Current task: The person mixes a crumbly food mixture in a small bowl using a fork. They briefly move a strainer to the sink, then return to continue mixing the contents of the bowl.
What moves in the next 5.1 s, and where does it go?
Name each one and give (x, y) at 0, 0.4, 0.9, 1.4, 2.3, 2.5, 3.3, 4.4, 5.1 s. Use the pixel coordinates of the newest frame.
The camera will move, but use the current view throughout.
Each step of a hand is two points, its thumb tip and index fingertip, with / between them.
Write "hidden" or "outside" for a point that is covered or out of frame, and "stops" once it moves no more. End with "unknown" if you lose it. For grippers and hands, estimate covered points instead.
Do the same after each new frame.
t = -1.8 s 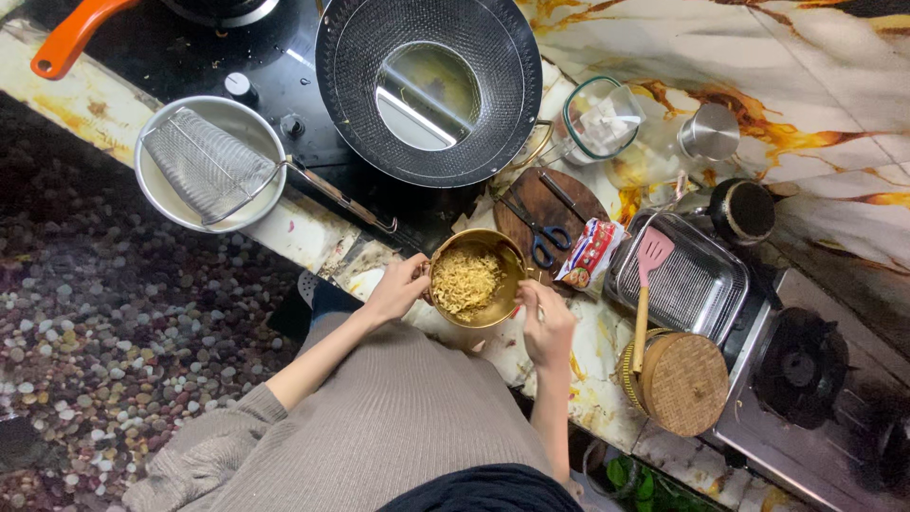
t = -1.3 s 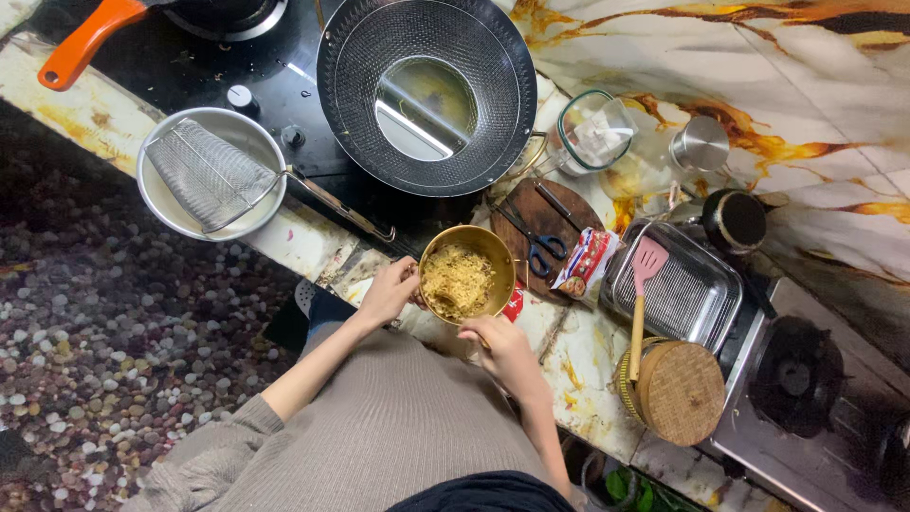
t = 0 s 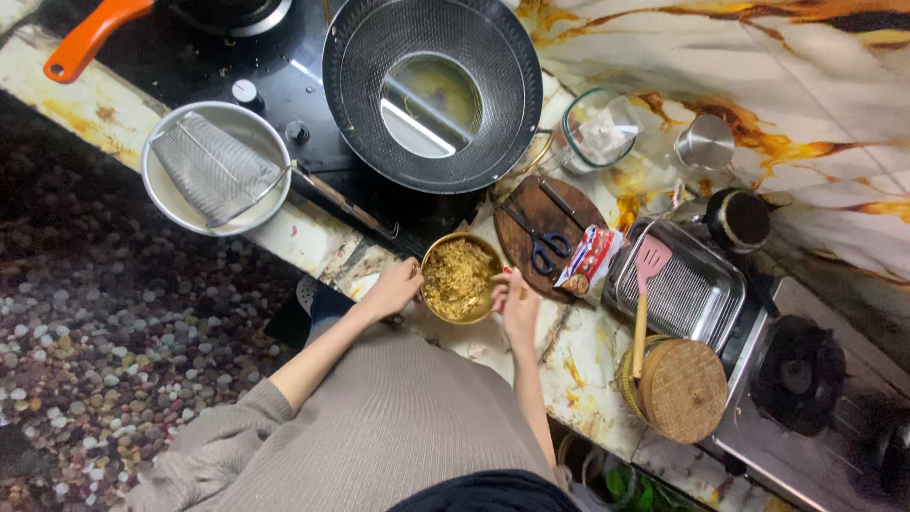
gold spoon: (491, 290) (492, 283) (466, 277) (462, 272) (478, 255) (505, 275) (481, 266) (492, 276) (496, 268)
left hand: (425, 272)/(419, 274) (428, 265)/(423, 268) (429, 267)/(426, 272) (427, 276)/(430, 266) (427, 251)/(422, 263) (430, 252)/(423, 259) (433, 248)/(425, 247) (437, 247)/(427, 244) (430, 247)/(420, 248)
right hand: (515, 271)/(490, 280) (499, 272)/(494, 292) (463, 288)/(471, 289) (465, 292)/(460, 282) (489, 274)/(478, 257) (508, 279)/(508, 283) (491, 270)/(483, 262) (499, 261)/(485, 276) (502, 261)/(498, 264)

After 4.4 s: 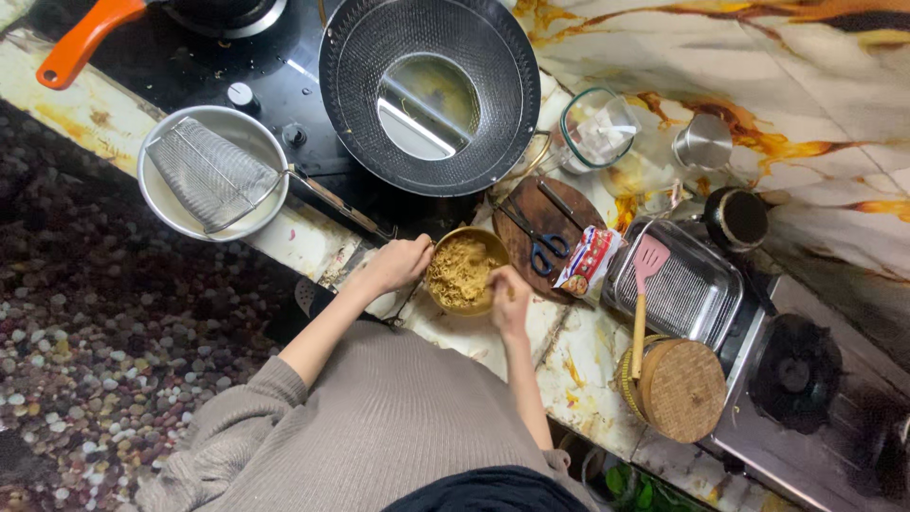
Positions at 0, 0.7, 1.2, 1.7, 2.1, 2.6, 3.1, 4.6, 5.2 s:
gold spoon: (491, 276) (495, 267) (486, 270) (465, 279) (497, 284) (483, 275) (464, 277) (495, 291) (471, 315)
left hand: (436, 247)/(426, 245) (429, 247)/(419, 248) (427, 252)/(417, 254) (427, 249)/(415, 251) (428, 253)/(420, 256) (425, 248)/(416, 251) (426, 253)/(417, 257) (426, 258)/(420, 265) (439, 249)/(433, 259)
right hand: (498, 261)/(484, 276) (501, 261)/(497, 264) (494, 262)/(486, 261) (470, 287)/(460, 283) (495, 267)/(485, 297) (478, 281)/(475, 281) (467, 275)/(459, 275) (497, 281)/(492, 311) (464, 310)/(460, 328)

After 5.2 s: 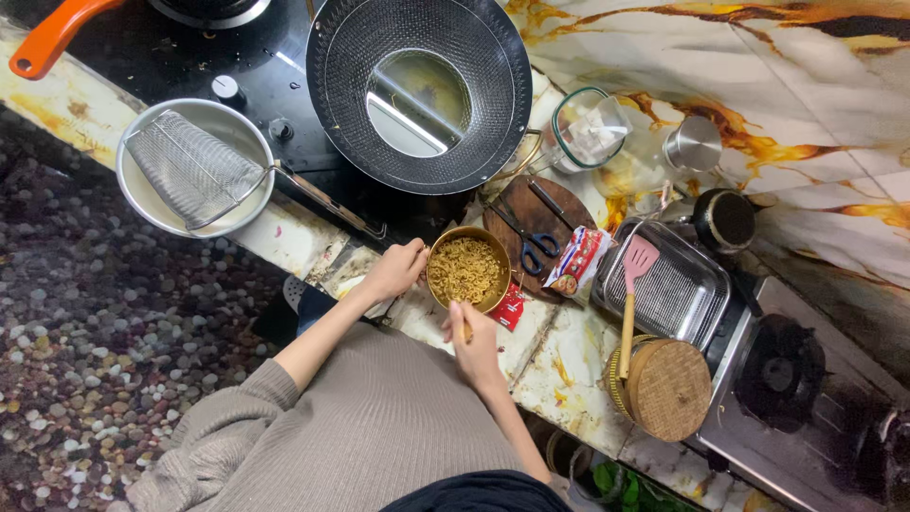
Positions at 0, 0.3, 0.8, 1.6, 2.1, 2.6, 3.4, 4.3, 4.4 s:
gold spoon: (462, 313) (482, 307) (472, 309) (485, 277) (476, 275) hidden hidden hidden hidden
wire mesh strainer with long handle: (198, 169) (198, 169) (198, 169) (198, 169) (198, 169) (222, 171) (218, 173) (143, 187) (119, 196)
steel saucepan with black handle: (195, 168) (195, 168) (195, 168) (195, 168) (195, 168) (195, 168) (195, 169) (181, 183) (170, 191)
left hand: (430, 247)/(424, 257) (426, 252)/(422, 263) (434, 269)/(427, 280) (438, 262)/(431, 272) (412, 242)/(419, 260) (305, 230)/(316, 233) (416, 162)/(408, 149) (358, 259)/(353, 267) (348, 269)/(345, 278)
right hand: (455, 308)/(450, 326) (477, 300)/(480, 315) (464, 301)/(459, 306) (477, 275)/(477, 277) (467, 303)/(465, 295) (399, 230)/(408, 192) (410, 234)/(424, 229) (413, 230)/(417, 225) (412, 231)/(417, 225)

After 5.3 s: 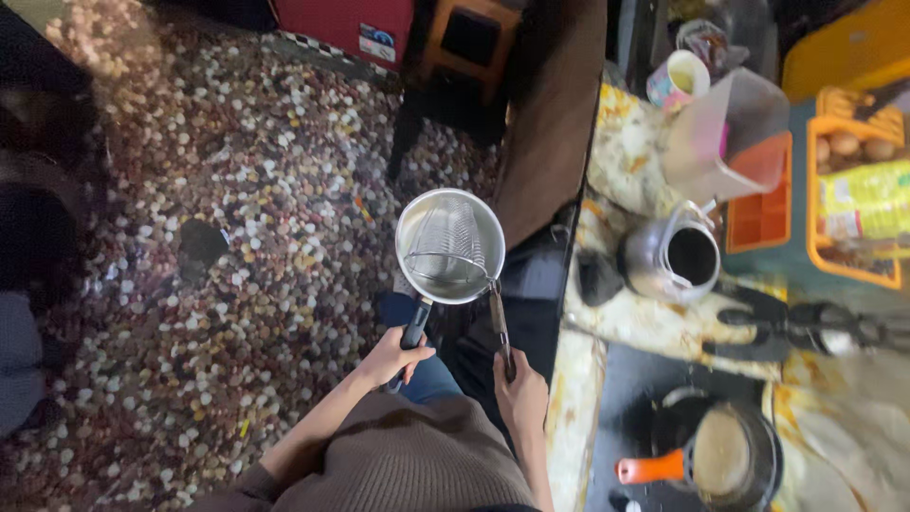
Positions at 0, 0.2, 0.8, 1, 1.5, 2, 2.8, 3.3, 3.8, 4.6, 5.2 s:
wire mesh strainer with long handle: (449, 249) (448, 209) (495, 94) (512, 73) (564, 18) (644, 30) (678, 16) (667, 27) (666, 34) outside outside
steel saucepan with black handle: (449, 246) (451, 194) (505, 62) (526, 36) outside outside outside outside stops
left hand: (434, 351)/(422, 349) (436, 320)/(424, 315) (445, 229)/(439, 224) (453, 200)/(448, 201) (478, 144)/(472, 151) (567, 112)/(548, 134) (622, 93)/(594, 113) (601, 114)/(579, 130) (576, 132)/(560, 144) (621, 108)/(617, 135) (641, 110)/(629, 139)
right hand: (498, 356)/(505, 354) (498, 318)/(506, 320) (502, 244)/(510, 257) (503, 226)/(510, 239) (497, 191)/(500, 204) (540, 173)/(546, 184) (585, 122)/(586, 136) (567, 133)/(576, 150) (561, 156)/(565, 144) (607, 133)/(647, 136) (618, 122)/(620, 125)

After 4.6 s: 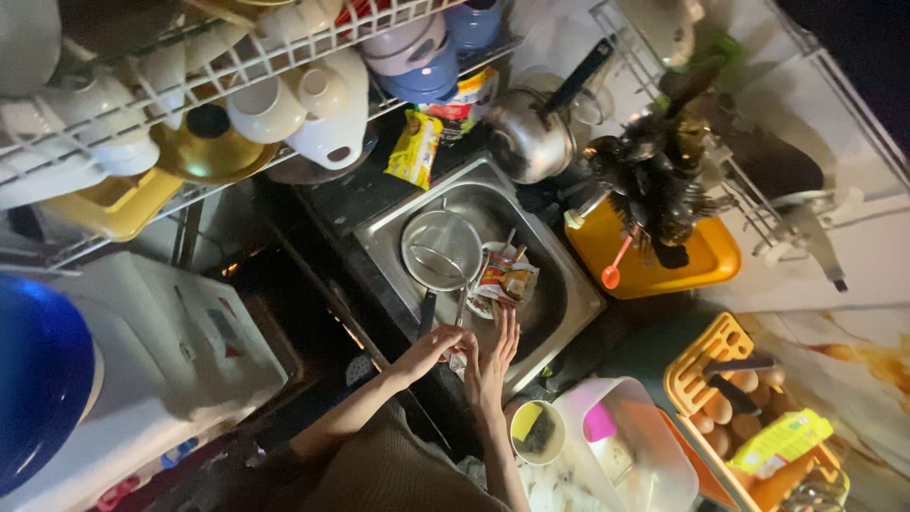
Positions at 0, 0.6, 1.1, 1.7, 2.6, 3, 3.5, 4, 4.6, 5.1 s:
gold fork: hidden hidden hidden hidden hidden (679, 270) (557, 339) (495, 321) (471, 407) (436, 449)
left hand: (466, 325)/(479, 328) (481, 307)/(492, 323) (466, 313)/(480, 319) (476, 313)/(486, 333) (462, 317)/(473, 335) (456, 320)/(466, 336) (470, 316)/(496, 343) (475, 343)/(493, 345) (448, 403)/(454, 407) (417, 422)/(425, 426)
right hand: (471, 336)/(503, 308) (473, 330)/(474, 323) (476, 324)/(473, 314) (516, 326)/(513, 322) (658, 268)/(673, 256) (688, 282)/(699, 280) (500, 395)/(496, 409) (458, 386)/(467, 391) (518, 409)/(505, 409) (494, 477)/(478, 471)

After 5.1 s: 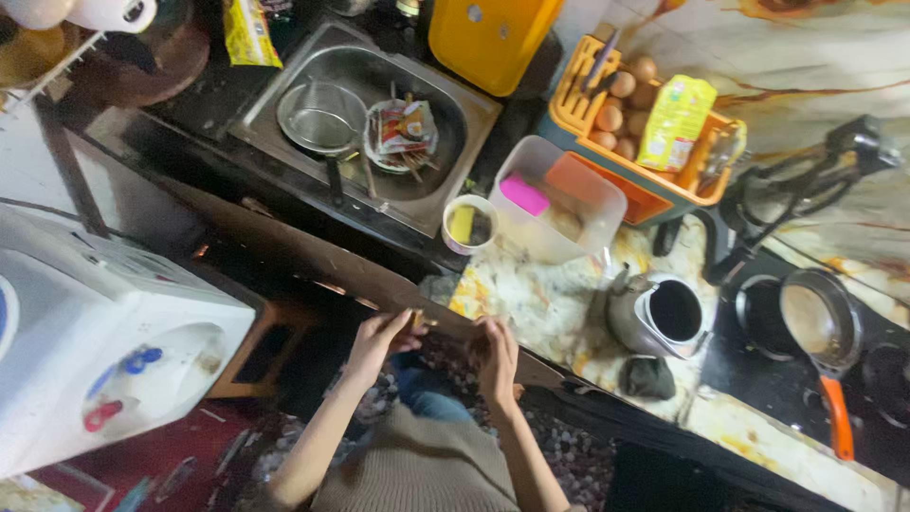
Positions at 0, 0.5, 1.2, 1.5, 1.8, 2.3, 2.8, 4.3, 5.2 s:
gold spoon: hidden hidden hidden hidden hidden outside outside outside (898, 506)
gold fork: (434, 326) (483, 391) (598, 444) (622, 460) (647, 461) (695, 443) (748, 442) hidden hidden
left hand: (406, 311)/(418, 315) (456, 378)/(473, 381) (603, 462)/(600, 478) (619, 471)/(603, 484) (653, 469)/(633, 478) (696, 450)/(695, 467) (743, 453)/(730, 460) (766, 423)/(766, 414) (769, 426)/(759, 425)
right hand: (494, 323)/(479, 326) (501, 410)/(496, 411) (572, 496)/(572, 493) (579, 503)/(578, 496) (615, 504)/(610, 497) (687, 497)/(679, 492) (755, 486)/(788, 476) (828, 460)/(818, 454) (792, 483)/(789, 481)

